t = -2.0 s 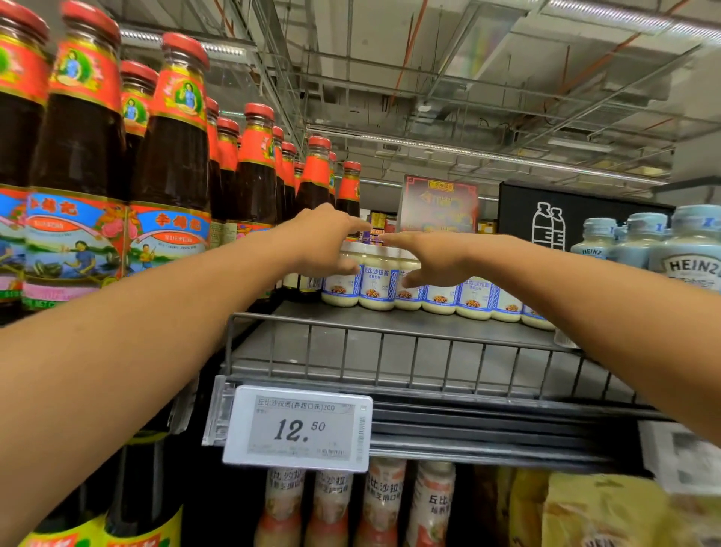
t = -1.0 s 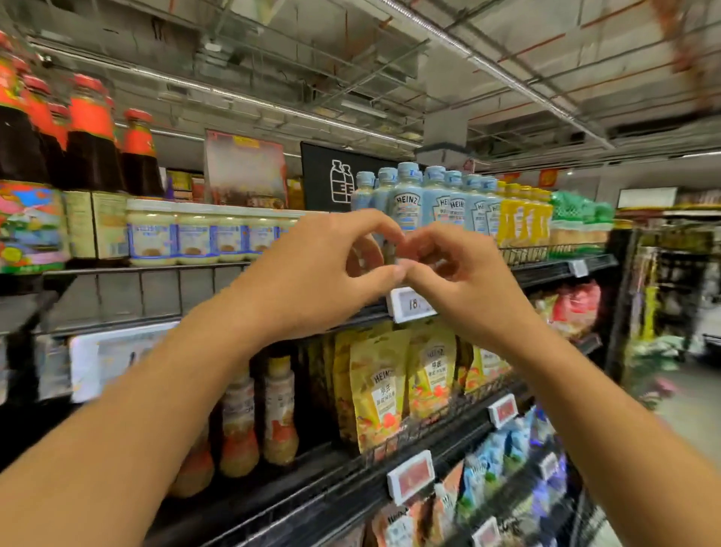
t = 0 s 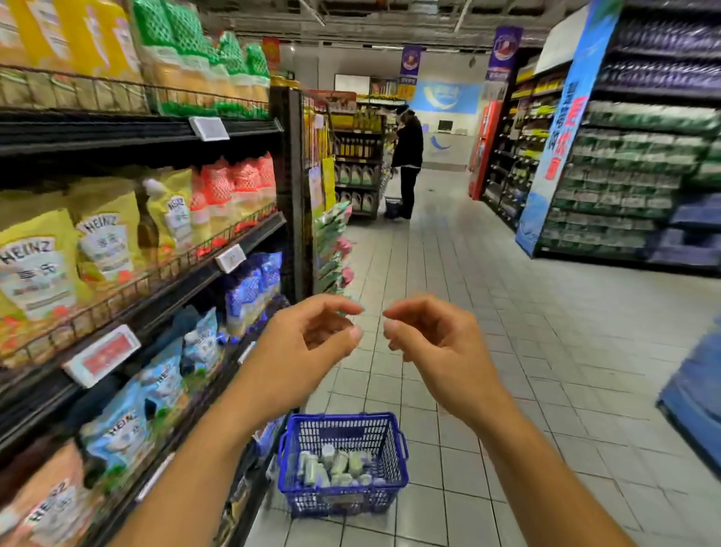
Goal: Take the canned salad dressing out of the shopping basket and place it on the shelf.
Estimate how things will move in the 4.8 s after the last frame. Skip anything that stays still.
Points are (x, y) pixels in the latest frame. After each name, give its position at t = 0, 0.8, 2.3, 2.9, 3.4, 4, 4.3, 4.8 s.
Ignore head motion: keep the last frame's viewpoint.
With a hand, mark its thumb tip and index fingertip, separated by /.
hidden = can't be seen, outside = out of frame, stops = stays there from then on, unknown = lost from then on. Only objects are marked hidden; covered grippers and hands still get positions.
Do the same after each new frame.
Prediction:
white-lidded salad dressing jar with blue label: hidden hidden (347, 434) (344, 489) (344, 495) (342, 489) (341, 471) (346, 419)
white-lidded salad dressing jar with blue label: hidden hidden (368, 437) (374, 487) (377, 498) (376, 499) (366, 481) (366, 417)
left hand: (358, 334)/(364, 316) (365, 279)/(369, 270) (335, 424)/(336, 421) (350, 481)/(337, 483) (352, 489)/(338, 484) (347, 483)/(341, 477) (348, 463)/(338, 461) (344, 404)/(348, 415)
right hand: (384, 324)/(381, 321) (378, 282)/(376, 278) (371, 432)/(372, 434) (373, 488)/(376, 475) (374, 494)/(374, 480) (372, 504)/(371, 485) (363, 482)/(364, 473) (366, 413)/(362, 416)

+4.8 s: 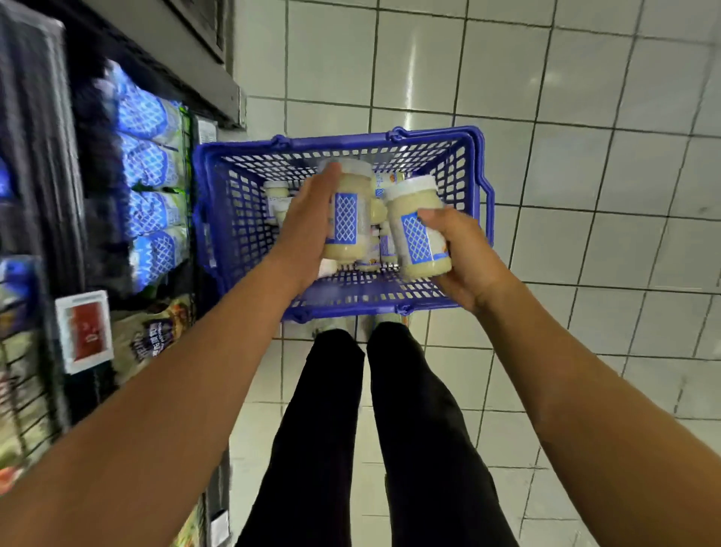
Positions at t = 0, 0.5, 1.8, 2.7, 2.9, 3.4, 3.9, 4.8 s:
white-lidded salad dressing jar with blue label: (347, 211) (143, 101) hidden hidden hidden hidden hidden hidden

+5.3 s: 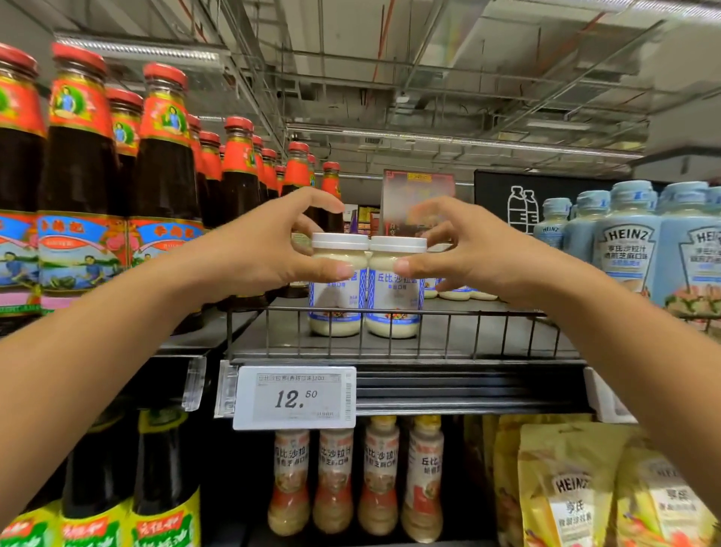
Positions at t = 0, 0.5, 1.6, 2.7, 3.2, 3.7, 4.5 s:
white-lidded salad dressing jar with blue label: (338, 284) (378, 282) (404, 273) (402, 281) (402, 281) hidden hidden
white-lidded salad dressing jar with blue label: (395, 286) (427, 284) (439, 275) (440, 283) (440, 283) hidden hidden
left hand: (355, 274)/(353, 211) (387, 280)/(386, 245) (413, 274)/(412, 238) (474, 249)/(468, 237) outside/(674, 352) unknown
right hand: (397, 269)/(397, 221) (423, 288)/(420, 251) (442, 282)/(433, 242) (452, 265)/(460, 253) (638, 387)/(639, 384) unknown

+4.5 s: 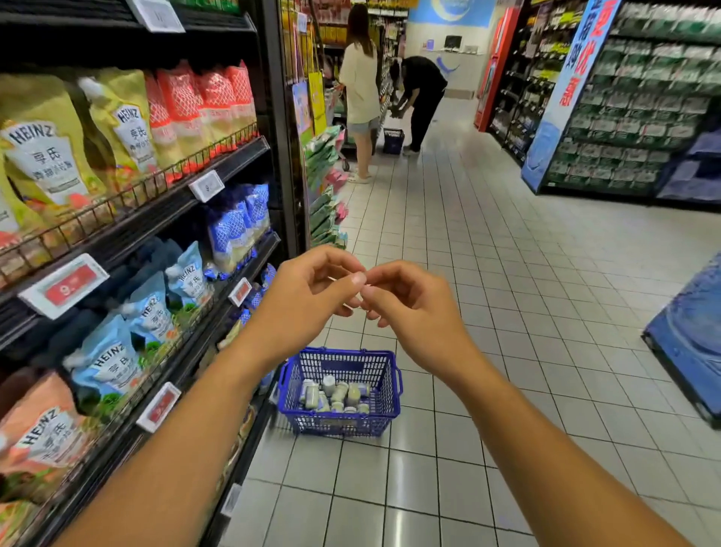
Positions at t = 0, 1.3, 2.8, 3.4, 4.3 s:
white-lidded salad dressing jar with blue label: hidden (354, 287) (349, 425) (353, 432) (354, 366)
white-lidded salad dressing jar with blue label: hidden (360, 285) (362, 420) (367, 428) (371, 366)
left hand: (362, 277)/(363, 271) (362, 255)/(364, 252) (353, 413)/(346, 414) (359, 420)/(349, 419) (359, 355)/(355, 356)
right hand: (362, 287)/(359, 282) (368, 261)/(367, 258) (358, 412)/(366, 416) (359, 417)/(369, 420) (366, 358)/(373, 357)

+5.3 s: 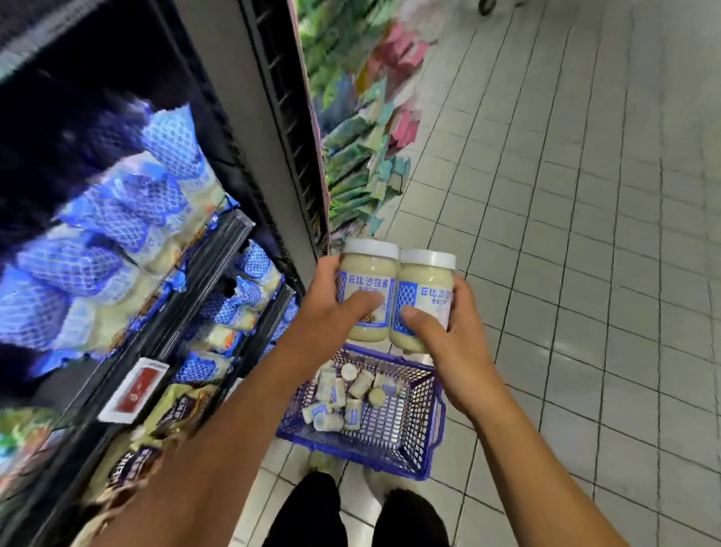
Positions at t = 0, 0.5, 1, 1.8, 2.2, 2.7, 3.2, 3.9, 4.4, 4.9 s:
white-lidded salad dressing jar with blue label: (366, 290) (256, 334) hidden hidden hidden hidden hidden hidden hidden hidden
white-lidded salad dressing jar with blue label: (424, 300) (351, 307) hidden hidden hidden hidden hidden hidden hidden hidden
left hand: (379, 295)/(366, 263) (295, 337)/(237, 282) unknown
right hand: (403, 314)/(422, 276) (346, 347)/(333, 270) outside unknown

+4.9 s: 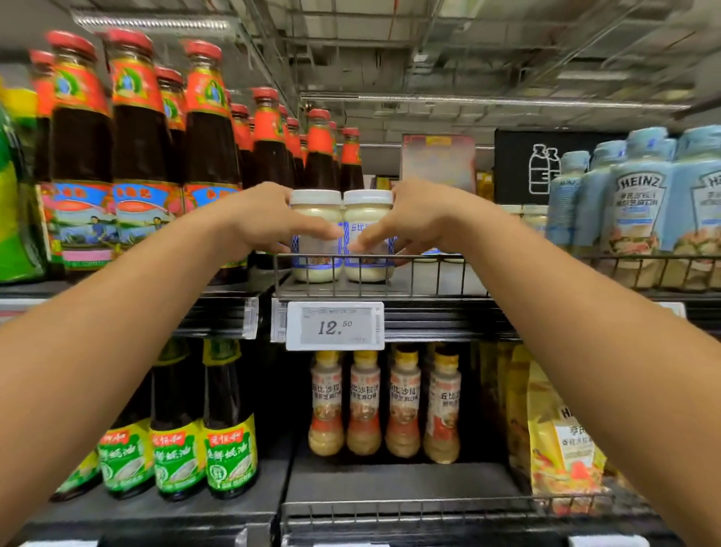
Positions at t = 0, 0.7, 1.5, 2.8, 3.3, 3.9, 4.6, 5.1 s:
white-lidded salad dressing jar with blue label: (317, 236) (307, 232) (328, 227) (341, 228) (336, 230) (336, 230) hidden hidden
white-lidded salad dressing jar with blue label: (368, 236) (339, 229) (356, 225) (371, 225) (365, 229) (365, 229) hidden hidden
left hand: (344, 235)/(331, 229) (330, 254)/(329, 198) (339, 249)/(337, 198) (350, 249)/(348, 206) (365, 206)/(357, 176) (379, 181)/(379, 167) (703, 353)/(709, 331) unknown
right hand: (350, 253)/(375, 234) (373, 248)/(373, 205) (369, 239)/(373, 205) (385, 239)/(391, 213) (372, 211)/(381, 170) (372, 194)/(380, 192) outside unknown

